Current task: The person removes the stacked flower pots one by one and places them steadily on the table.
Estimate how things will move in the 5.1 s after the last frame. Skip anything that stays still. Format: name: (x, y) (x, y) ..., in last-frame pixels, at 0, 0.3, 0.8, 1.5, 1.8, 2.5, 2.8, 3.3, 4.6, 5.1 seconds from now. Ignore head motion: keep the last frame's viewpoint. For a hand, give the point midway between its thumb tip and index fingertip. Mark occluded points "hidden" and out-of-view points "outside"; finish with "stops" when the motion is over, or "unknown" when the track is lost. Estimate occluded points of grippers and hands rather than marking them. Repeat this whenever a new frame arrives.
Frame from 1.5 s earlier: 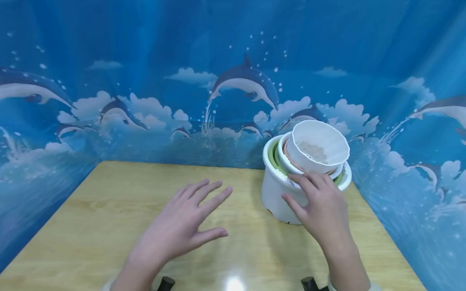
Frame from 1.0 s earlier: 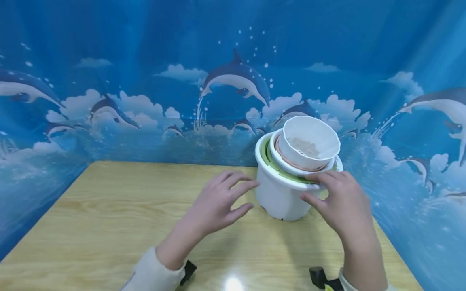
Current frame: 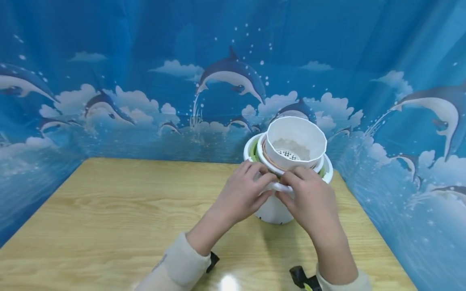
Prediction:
small white faceted flower pot: (295, 145) (285, 151) (264, 162) (250, 167) (245, 167) (233, 169) (233, 169) (234, 169) (240, 168) (250, 159)
peach faceted flower pot: (290, 159) (282, 165) (262, 179) (247, 186) (243, 186) (231, 187) stops
medium white round-rimmed flower pot: (288, 165) (280, 172) (261, 186) (246, 193) (241, 193) (226, 189) stops
large white flower pot with nested green pots: (284, 183) (276, 189) (258, 204) (246, 210) (243, 211) (233, 211) stops
left hand: (276, 187) (261, 191) (231, 199) (222, 227) (219, 225) (206, 229) stops
right hand: (278, 189) (262, 194) (304, 163) (288, 161) (285, 164) (280, 170) (261, 178) (253, 182) (254, 191) (264, 190)

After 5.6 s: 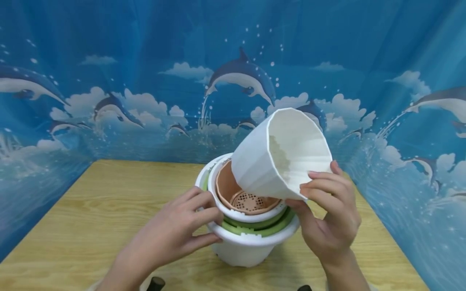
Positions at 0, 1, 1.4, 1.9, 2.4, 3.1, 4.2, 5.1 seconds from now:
small white faceted flower pot: (282, 155) (331, 143) (335, 143) (326, 150) (322, 165) (317, 182) (327, 180) (331, 174)
left hand: (221, 236) (221, 236) (221, 236) (221, 236) (221, 236) (223, 236) (214, 242) (211, 242)
right hand: (299, 199) (324, 173) (316, 170) (314, 169) (310, 173) (311, 181) (319, 182) (319, 178)

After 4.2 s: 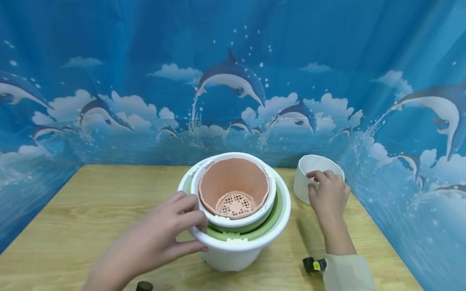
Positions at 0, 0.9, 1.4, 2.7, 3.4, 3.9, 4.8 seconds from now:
small white faceted flower pot: (317, 178) (321, 172) (323, 170) (319, 168) stops
peach faceted flower pot: (234, 188) (234, 188) (234, 188) (234, 188) (220, 190) (218, 188) (223, 177)
left hand: (206, 244) (203, 245) (202, 245) (188, 248) stops
right hand: (310, 181) (310, 177) (311, 177) (239, 221) (234, 222) (231, 223) (235, 219)

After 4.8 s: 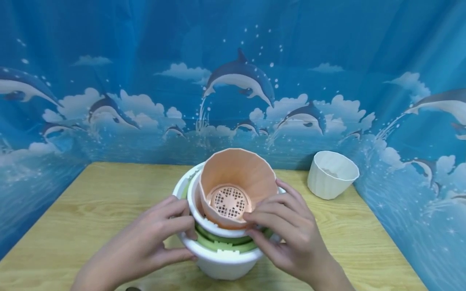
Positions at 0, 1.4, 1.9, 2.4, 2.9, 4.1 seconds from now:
peach faceted flower pot: (237, 188) (261, 164) (302, 142) (311, 142) (307, 150) (296, 177)
right hand: (244, 225) (285, 200) (323, 181) (325, 169) (317, 168) (300, 180)

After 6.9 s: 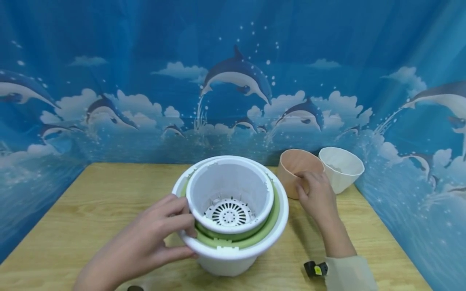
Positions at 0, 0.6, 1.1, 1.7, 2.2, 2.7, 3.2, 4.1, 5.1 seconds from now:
right hand: (296, 179) (284, 175) (263, 200) (245, 223) (246, 227) (245, 226) (245, 225) (247, 219) (253, 214)

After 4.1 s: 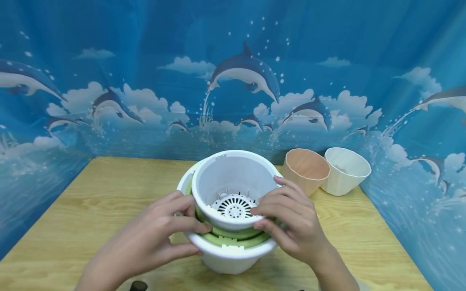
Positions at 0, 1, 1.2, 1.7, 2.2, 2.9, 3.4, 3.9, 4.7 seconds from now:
medium white round-rimmed flower pot: (237, 191) (240, 185) (241, 184) (250, 179) (256, 169) (281, 149) (306, 137) (315, 136) (295, 147)
large white flower pot with nested green pots: (232, 218) (232, 218) (232, 218) (232, 218) (232, 218) (232, 218) (236, 213) (225, 212) (213, 213)
left hand: (207, 247) (209, 247) (209, 247) (207, 247) (210, 244) (205, 244) (201, 246) (199, 254) (193, 261)
right hand: (254, 219) (260, 214) (262, 214) (272, 211) (282, 207) (307, 195) (324, 180) (328, 175) (302, 172)

